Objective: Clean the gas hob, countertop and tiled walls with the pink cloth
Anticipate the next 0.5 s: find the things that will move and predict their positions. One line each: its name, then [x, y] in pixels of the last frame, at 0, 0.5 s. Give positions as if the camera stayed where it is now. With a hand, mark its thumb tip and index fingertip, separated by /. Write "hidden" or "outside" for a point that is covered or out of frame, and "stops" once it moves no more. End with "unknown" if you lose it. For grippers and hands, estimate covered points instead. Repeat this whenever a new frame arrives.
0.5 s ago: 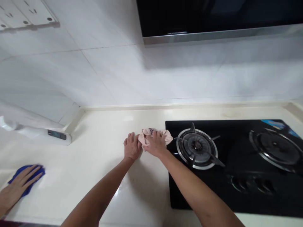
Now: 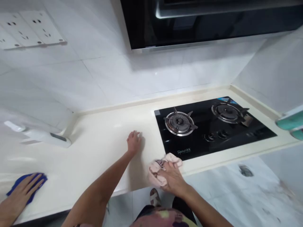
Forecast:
pink cloth: [162, 169] [217, 196]
left hand: [139, 138]/[139, 134] [140, 165]/[141, 160]
right hand: [161, 186]/[156, 172] [221, 187]/[217, 186]

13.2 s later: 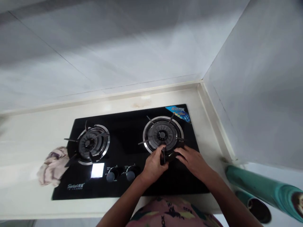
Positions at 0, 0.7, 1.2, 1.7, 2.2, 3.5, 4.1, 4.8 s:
left hand: [165, 163]/[165, 146] [165, 162]/[165, 148] [166, 160]/[166, 150] [171, 160]/[168, 149] [171, 162]/[170, 150] [173, 162]/[171, 151] [172, 161]/[170, 148] [172, 161]/[169, 148]
right hand: [177, 156]/[173, 153] [174, 156]/[173, 153] [175, 157]/[173, 153] [179, 150]/[187, 141] [180, 148]/[180, 143] [184, 148]/[184, 143] [183, 147]/[180, 144] [180, 147]/[179, 144]

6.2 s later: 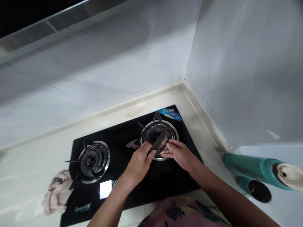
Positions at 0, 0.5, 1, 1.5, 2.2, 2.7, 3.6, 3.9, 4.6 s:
left hand: [155, 150]/[156, 154] [150, 150]/[148, 157] [149, 150]/[148, 157] [150, 151]/[151, 155] [149, 142]/[148, 147] [150, 143]/[147, 147] [153, 145]/[150, 149] [156, 147]/[155, 148] [160, 147]/[158, 149]
right hand: [166, 144]/[166, 147] [159, 142]/[162, 147] [158, 142]/[161, 146] [158, 143]/[160, 147] [155, 144]/[158, 148] [151, 145]/[154, 147] [152, 141]/[157, 149] [153, 139]/[154, 145] [157, 138]/[162, 151]

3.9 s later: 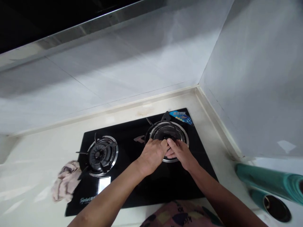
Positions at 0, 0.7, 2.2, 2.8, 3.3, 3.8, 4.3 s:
black burner pan support: [162, 134] [163, 133] [158, 135] [163, 138] [168, 141] [169, 142] [172, 143]
left hand: [167, 147]/[165, 148] [170, 148]/[168, 149] [154, 153]/[149, 137] [162, 157]/[164, 154] [172, 164]/[172, 162] [177, 167]/[174, 164] [180, 166]/[175, 165]
right hand: [166, 138]/[165, 145] [169, 138]/[172, 152] [161, 129]/[167, 143] [173, 137]/[176, 150] [182, 146]/[182, 154] [180, 150]/[185, 158] [185, 152]/[186, 156]

